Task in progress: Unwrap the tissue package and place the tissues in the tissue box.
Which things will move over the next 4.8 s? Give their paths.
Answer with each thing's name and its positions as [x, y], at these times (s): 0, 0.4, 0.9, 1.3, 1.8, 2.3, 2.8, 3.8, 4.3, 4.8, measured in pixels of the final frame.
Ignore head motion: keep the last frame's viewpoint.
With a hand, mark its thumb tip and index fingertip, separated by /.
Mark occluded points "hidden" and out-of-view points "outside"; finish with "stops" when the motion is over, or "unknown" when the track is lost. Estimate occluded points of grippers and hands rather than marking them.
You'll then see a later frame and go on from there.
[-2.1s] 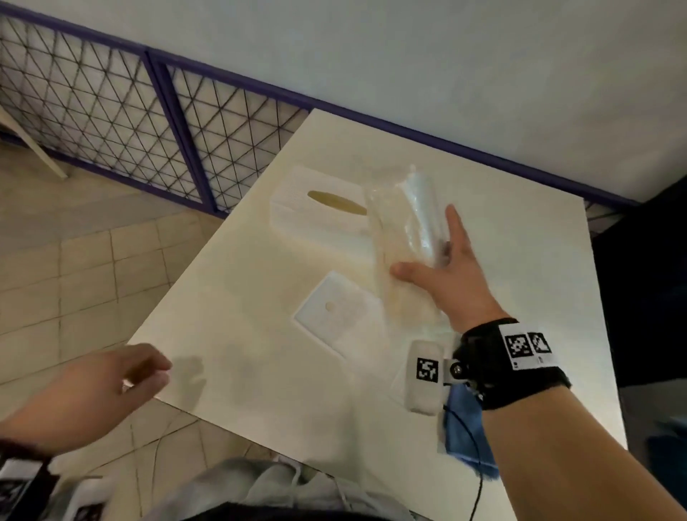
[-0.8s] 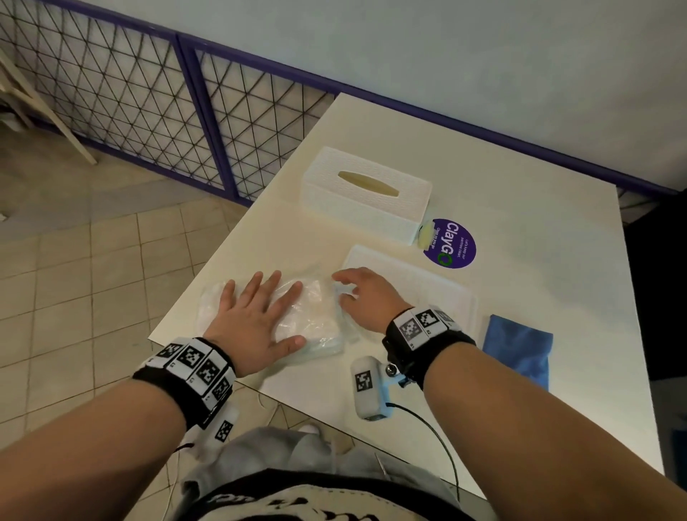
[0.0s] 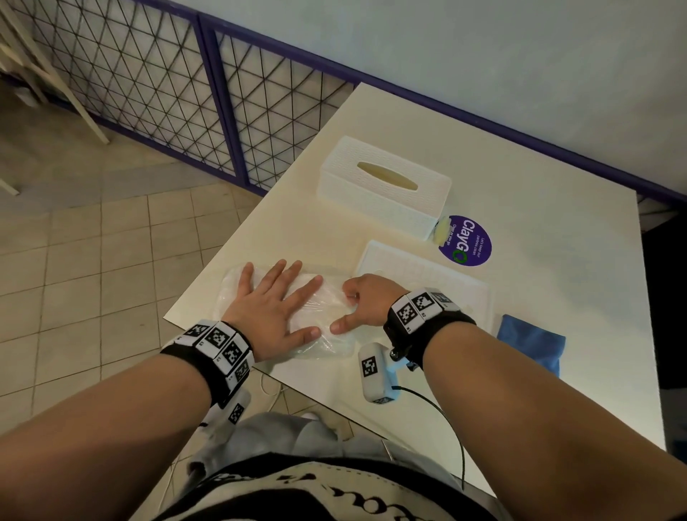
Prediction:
clear plastic tissue wrapper: [290, 309] [290, 308] [289, 309] [288, 311] [288, 312] [287, 305] [292, 291] [284, 241] stops
stack of white tissues: [295, 309] [295, 308] [297, 308] [295, 310] [296, 311] [312, 299] [368, 262] [443, 278] [442, 281] [442, 274]
left hand: [322, 326]/[319, 273] [320, 326]/[312, 267] [315, 325]/[305, 267] [314, 324]/[303, 268] [315, 324]/[304, 267] [307, 350]/[302, 262] [288, 314]/[284, 248] [387, 271]/[400, 247] [382, 271]/[394, 250] [396, 255]/[384, 240]
right hand: [331, 328]/[351, 306] [335, 329]/[362, 317] [350, 267]/[345, 259] [342, 290]/[340, 277] [329, 292]/[339, 275] [331, 284]/[338, 278] [410, 250]/[410, 232] [473, 293]/[489, 274] [475, 308]/[490, 286] [484, 291]/[499, 280]

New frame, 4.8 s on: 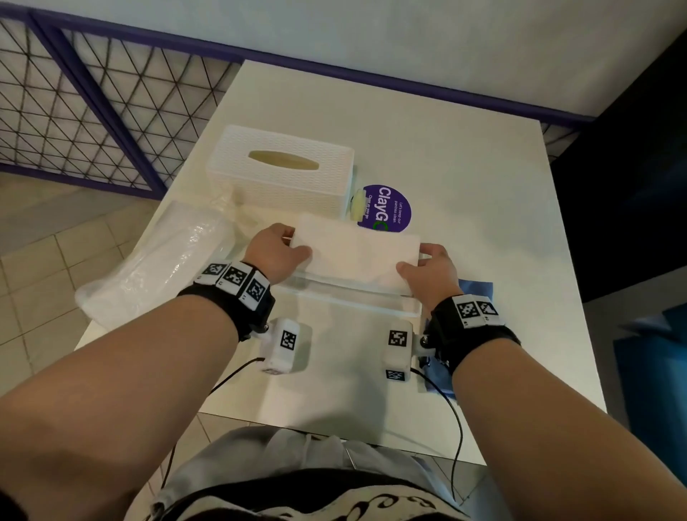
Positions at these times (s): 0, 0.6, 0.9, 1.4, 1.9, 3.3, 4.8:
clear plastic tissue wrapper: [159, 261] [159, 261] [174, 255] [159, 282] [160, 286] [156, 281] [156, 281]
stack of white tissues: [355, 254] [328, 260] [328, 260] [328, 260] [328, 260] [328, 260] hidden
stack of white tissues: [161, 263] [168, 257] [171, 255] [154, 282] [149, 280] [272, 180] [355, 269]
left hand: [307, 245]/[293, 231] [209, 199]/[200, 169] [208, 265]/[162, 229] [205, 312]/[184, 255] [209, 313]/[174, 257] [234, 195]/[206, 204] [301, 247]/[289, 222]
right hand: [402, 260]/[418, 244] [364, 228]/[369, 217] [237, 197]/[233, 190] [194, 247]/[217, 245] [199, 245]/[201, 232] [330, 169]/[328, 159] [396, 261]/[422, 239]

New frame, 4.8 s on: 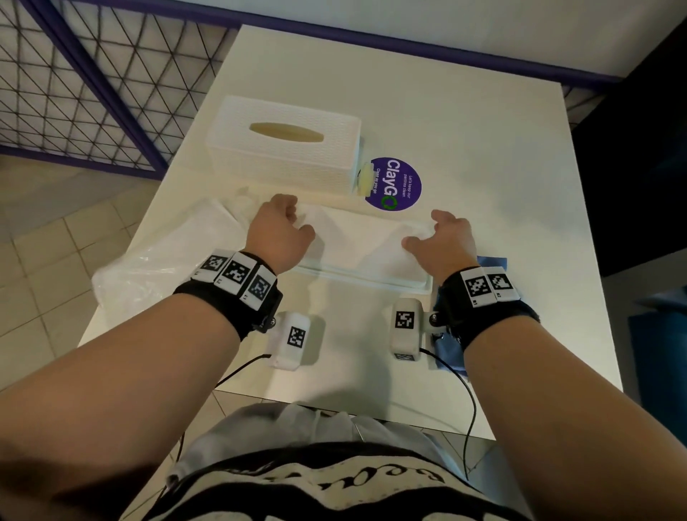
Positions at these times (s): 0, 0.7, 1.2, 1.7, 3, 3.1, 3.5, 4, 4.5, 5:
clear plastic tissue wrapper: [166, 258] [185, 260] [166, 269] [162, 265] [168, 259] stops
stack of white tissues: [172, 258] [191, 260] [181, 269] [184, 256] [359, 226] [359, 230] [358, 229] [367, 210] [367, 232] [360, 237]
left hand: [307, 224]/[293, 198] [208, 263]/[183, 235] [205, 278]/[180, 244] [207, 283]/[178, 240] [311, 237]/[315, 201] [306, 243]/[312, 205] [305, 247]/[308, 211] [321, 212]/[309, 185] [323, 224]/[303, 204] [315, 224]/[308, 202]
right hand: [405, 237]/[433, 213] [231, 217]/[216, 202] [196, 239]/[227, 238] [198, 212]/[210, 209] [401, 253]/[416, 223] [400, 260]/[413, 219] [397, 252]/[406, 224] [407, 227]/[423, 208] [403, 239]/[429, 221] [408, 229]/[416, 211]

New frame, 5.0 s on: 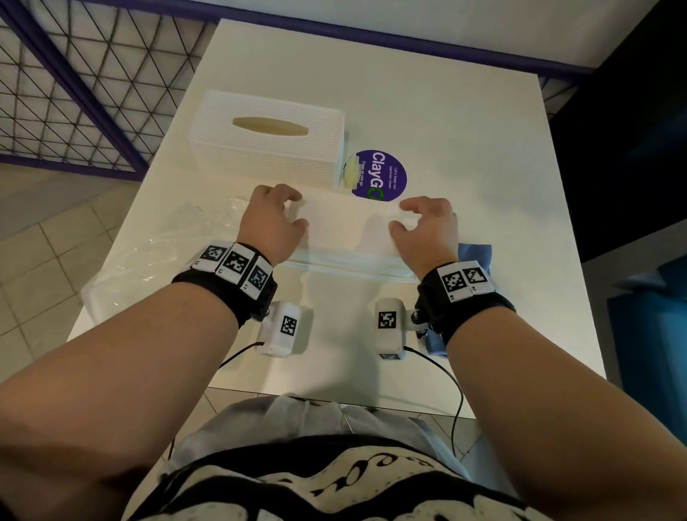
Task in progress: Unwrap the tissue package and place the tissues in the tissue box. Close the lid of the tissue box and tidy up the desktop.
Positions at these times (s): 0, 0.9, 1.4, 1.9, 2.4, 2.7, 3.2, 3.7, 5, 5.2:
white slotted tissue box lid: [268, 137] hidden hidden hidden [355, 227] [353, 232] [352, 227] stops
stack of white tissues: [349, 228] [349, 190] stops

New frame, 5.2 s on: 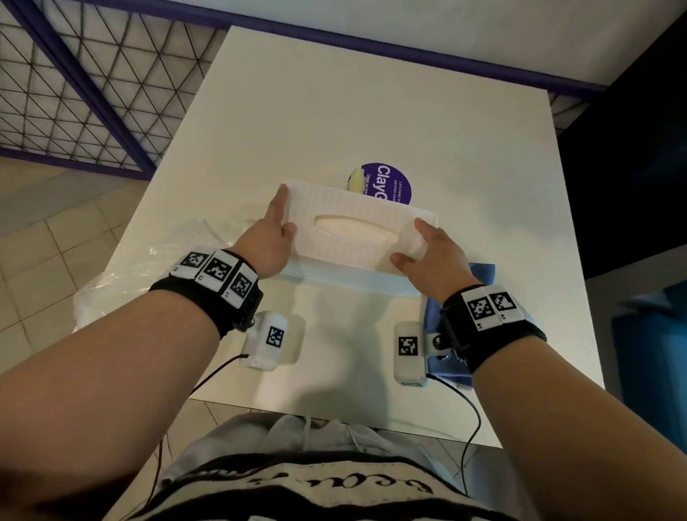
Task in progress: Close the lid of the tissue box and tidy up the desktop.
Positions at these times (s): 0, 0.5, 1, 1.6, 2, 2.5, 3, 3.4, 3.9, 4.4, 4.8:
clear plastic tissue wrapper: [145, 271] [145, 271] [145, 271] [145, 271] [145, 271] [145, 271] [145, 271] [145, 271] [145, 271] [145, 271] [142, 298]
white slotted tissue box lid: [355, 238] [355, 238] [355, 230] [356, 226] [356, 225] [355, 225] [355, 224] [349, 227] [358, 206] [363, 196] [362, 195]
stack of white tissues: [355, 229] [355, 229] [355, 229] [355, 229] [355, 229] [355, 229] [343, 211] [348, 215] [362, 194] [364, 183] [365, 185]
left hand: [290, 222]/[282, 184] [282, 223]/[281, 182] [282, 223]/[283, 179] [321, 231]/[313, 195] [321, 229]/[314, 195] [321, 230]/[313, 194] [321, 229]/[313, 194] [323, 233]/[307, 194] [304, 224]/[310, 200] [245, 207]/[244, 179] [133, 277]/[112, 271]
right hand: [395, 253]/[421, 219] [396, 249]/[419, 216] [396, 242]/[417, 211] [362, 225]/[368, 209] [346, 224]/[359, 220] [342, 220]/[347, 225] [369, 205]/[363, 213] [376, 219]/[388, 195] [390, 230]/[408, 216] [327, 228]/[331, 198] [170, 288]/[214, 296]

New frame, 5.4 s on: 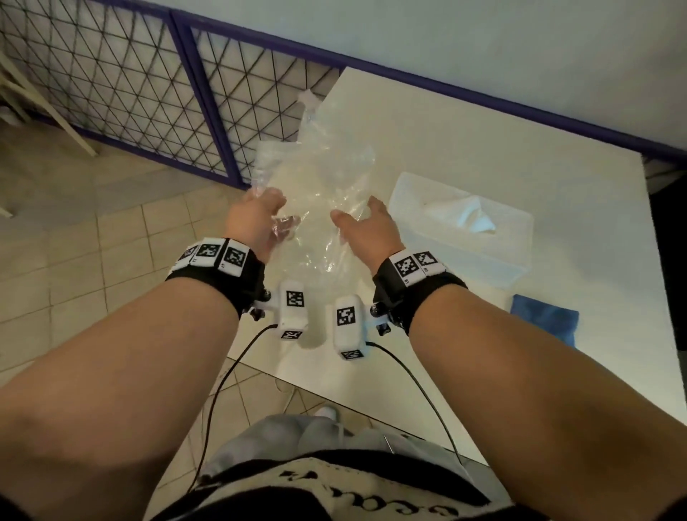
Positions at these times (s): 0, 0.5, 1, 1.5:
clear plastic tissue wrapper: [317, 199] [470, 254] [483, 283] [475, 281]
left hand: [283, 198]/[278, 196] [404, 246]/[422, 236] [416, 257]/[429, 251] [430, 258]/[440, 252]
right hand: [333, 210]/[368, 201] [492, 270]/[485, 250] [521, 253]/[500, 265] [484, 271]/[491, 260]

